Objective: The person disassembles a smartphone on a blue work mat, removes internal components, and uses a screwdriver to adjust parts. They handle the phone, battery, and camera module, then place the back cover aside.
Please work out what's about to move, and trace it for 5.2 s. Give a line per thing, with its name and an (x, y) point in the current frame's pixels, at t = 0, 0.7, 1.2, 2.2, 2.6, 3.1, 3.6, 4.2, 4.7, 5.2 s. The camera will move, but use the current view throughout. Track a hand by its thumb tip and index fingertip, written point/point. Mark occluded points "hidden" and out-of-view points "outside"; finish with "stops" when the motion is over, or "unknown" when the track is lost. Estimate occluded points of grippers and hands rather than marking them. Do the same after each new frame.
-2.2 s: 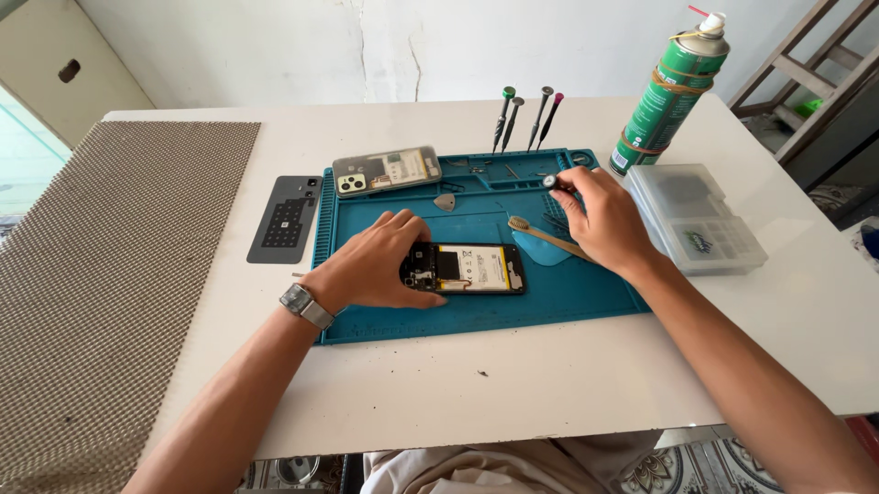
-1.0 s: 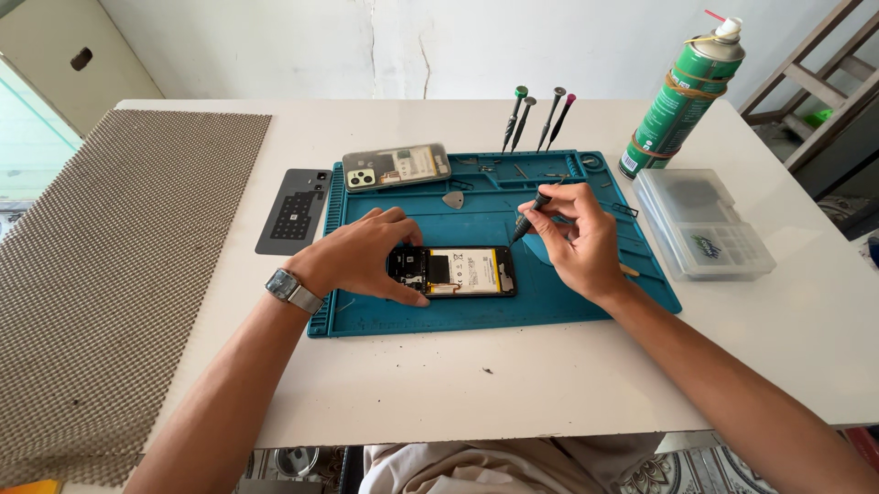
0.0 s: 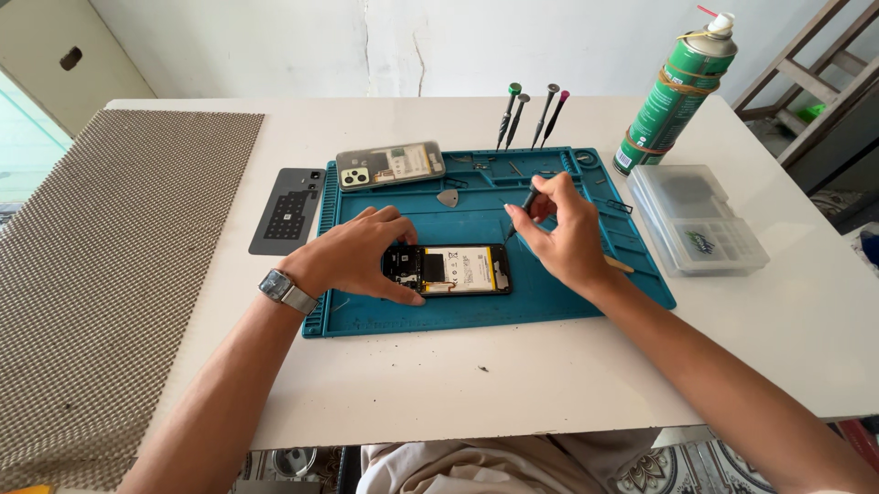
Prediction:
dark precision screwdriver with silver cap: (523, 211) (524, 206) (525, 210) (509, 219) (505, 222) (512, 216) stops
left hand: (414, 309)/(406, 247) (414, 309)/(406, 247) (415, 310)/(407, 247) (472, 227)/(487, 227) (482, 243)/(495, 214) (477, 231)/(490, 206) (479, 242)/(489, 207) (492, 271)/(493, 245) (486, 301)/(477, 246) (486, 302)/(477, 247)
right hand: (509, 208)/(534, 190) (509, 216)/(531, 189) (507, 216)/(532, 201) (520, 225)/(525, 209) (515, 228)/(518, 210) (503, 225)/(519, 203) (504, 223)/(526, 202) (511, 222)/(533, 189) stops

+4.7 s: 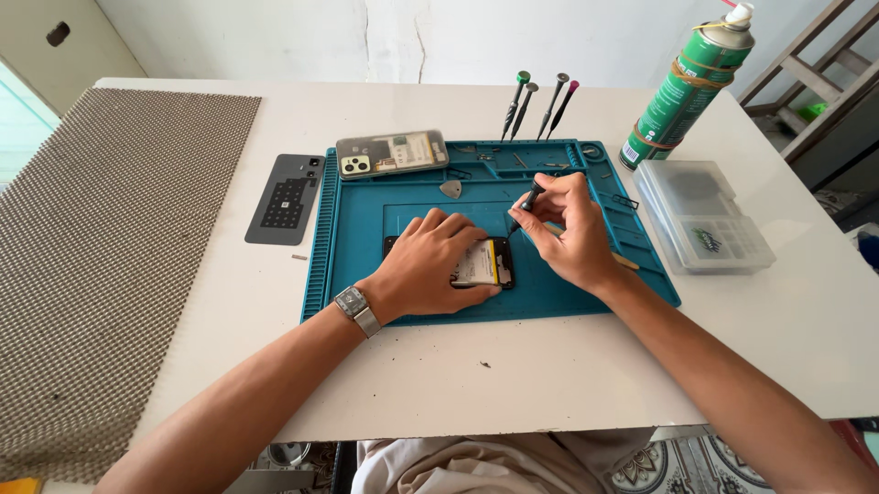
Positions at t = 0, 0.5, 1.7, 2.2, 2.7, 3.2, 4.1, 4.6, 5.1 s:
dark precision screwdriver with silver cap: (526, 207) (524, 207) (520, 209) (517, 205) (514, 207) (514, 208) (513, 210) (507, 214) (504, 215)
left hand: (492, 295)/(483, 238) (491, 295)/(483, 239) (492, 294)/(483, 239) (491, 294)/(484, 238) (491, 295)/(485, 238) (492, 295)/(484, 239) (492, 294)/(491, 214) (492, 299)/(491, 216) (490, 296)/(491, 205)
right hand: (516, 213)/(539, 185) (514, 213)/(537, 185) (513, 220)/(531, 188) (513, 213)/(534, 181) (506, 216)/(527, 185) (507, 214)/(522, 180) (503, 216)/(523, 194) (507, 228)/(518, 202) (506, 228)/(518, 203)

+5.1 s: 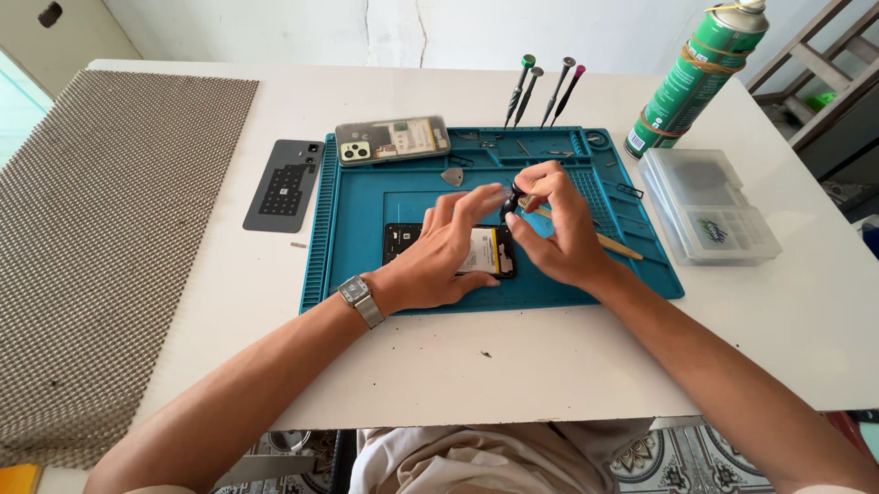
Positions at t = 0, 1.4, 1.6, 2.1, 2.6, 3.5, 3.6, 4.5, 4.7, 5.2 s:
dark precision screwdriver with silver cap: (510, 204) (510, 206) (514, 203) (531, 193) (540, 194) (526, 214) (525, 217) (522, 230) stops
left hand: (494, 286)/(496, 194) (498, 282)/(494, 210) (497, 284)/(495, 209) (502, 286)/(497, 213) (492, 243)/(490, 232) (473, 222)/(472, 216) (487, 228)/(492, 217) (482, 224)/(501, 207) (488, 239)/(505, 208) (487, 231)/(501, 199)
right hand: (511, 217)/(524, 192) (507, 221)/(523, 199) (507, 216)/(525, 193) (530, 199)/(558, 173) (537, 200)/(570, 170) (522, 230)/(537, 194) (520, 232)/(533, 195) (517, 236)/(542, 223) (523, 237)/(546, 223) (520, 250)/(545, 240)

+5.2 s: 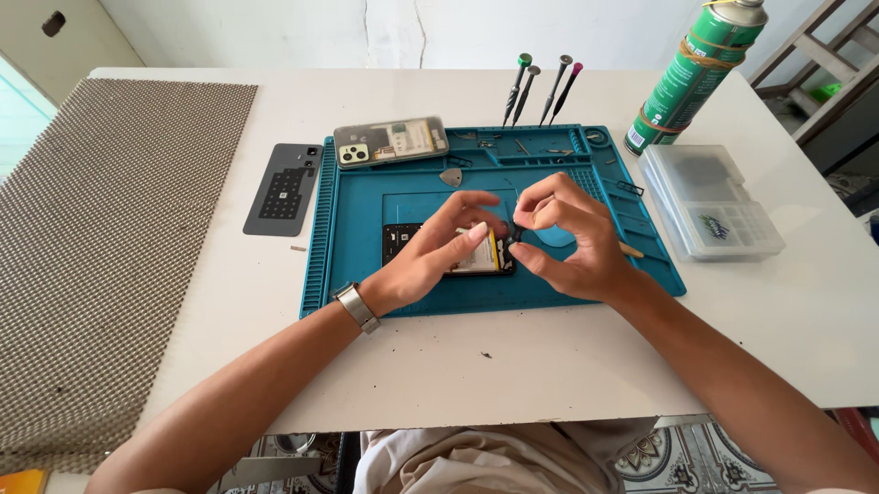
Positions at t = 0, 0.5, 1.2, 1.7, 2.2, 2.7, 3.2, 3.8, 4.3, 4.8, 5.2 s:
dark precision screwdriver with silver cap: (518, 232) (519, 233) (516, 234) (521, 231) (526, 221) (548, 198) (528, 220) (521, 230) (523, 230) (525, 239) (527, 239)
left hand: (481, 231)/(496, 198) (473, 220)/(494, 210) (468, 222)/(490, 216) (437, 190)/(439, 224) (471, 246)/(455, 240) (479, 241)/(473, 238) (450, 206)/(444, 219) (485, 230)/(504, 201) (480, 223)/(503, 201) (488, 215)/(502, 224) (494, 235)/(495, 225)
right hand: (515, 249)/(540, 239) (516, 246)/(542, 234) (513, 248)/(538, 238) (517, 239)/(544, 234) (527, 221)/(542, 191) (552, 189)/(577, 164) (526, 216)/(540, 192) (506, 244)/(530, 226) (516, 236)/(539, 233) (527, 228)/(548, 228) (529, 227)/(549, 232)

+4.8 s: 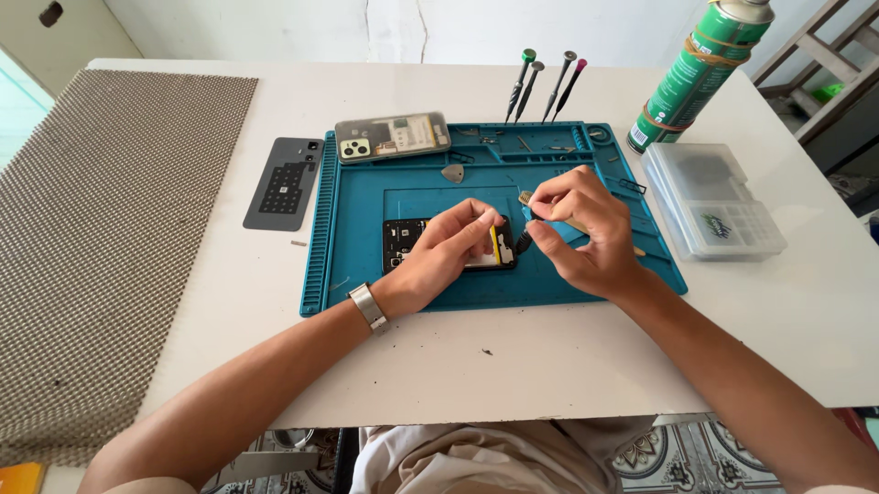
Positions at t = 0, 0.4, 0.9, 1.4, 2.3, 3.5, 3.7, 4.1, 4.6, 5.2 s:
dark precision screwdriver with silver cap: (527, 235) (530, 235) (528, 238) (543, 209) (545, 189) (540, 192) (537, 193) (538, 193) (540, 192) (534, 197)
left hand: (490, 211)/(504, 220) (496, 230)/(497, 220) (500, 235)/(511, 218) (496, 236)/(495, 222) (428, 195)/(423, 189) (476, 214)/(483, 202) (478, 218)/(483, 204) (478, 217)/(483, 206) (480, 229)/(483, 206) (435, 208)/(434, 202)
right hand: (529, 223)/(551, 224) (532, 223)/(552, 228) (527, 230)/(551, 233) (548, 205)/(573, 180) (548, 182)/(572, 163) (545, 184)/(567, 165) (541, 185)/(563, 165) (541, 185)/(563, 167) (548, 187)/(574, 166) (543, 192)/(569, 172)

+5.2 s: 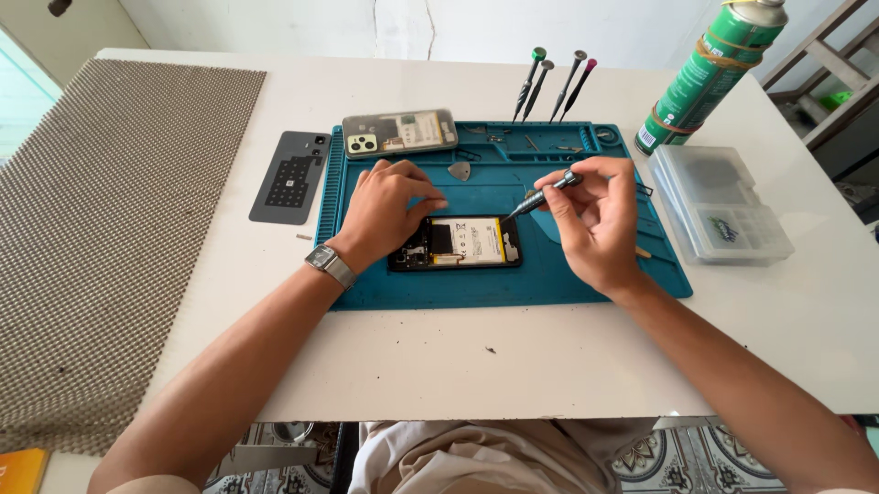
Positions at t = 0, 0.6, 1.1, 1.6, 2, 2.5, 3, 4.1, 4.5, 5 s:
opened black smartphone with exposed battery: (455, 243) (456, 247) (499, 266) stops
dark precision screwdriver with silver cap: (541, 195) (541, 199) (515, 212) (497, 215) (487, 215) (474, 212) (477, 212) stops
left hand: (441, 205)/(440, 198) (414, 283)/(414, 219) (459, 302)/(457, 227) (461, 301)/(458, 227) (462, 299)/(457, 228) (470, 296)/(448, 244) (474, 234)/(482, 204) (464, 192)/(457, 157) (450, 178)/(449, 144) (457, 195)/(462, 145)
right hand: (550, 190)/(577, 170) (549, 194)/(575, 174) (521, 211)/(541, 189) (504, 214)/(522, 195) (489, 219)/(499, 200) (458, 217)/(481, 202) (478, 201)/(496, 203) stops

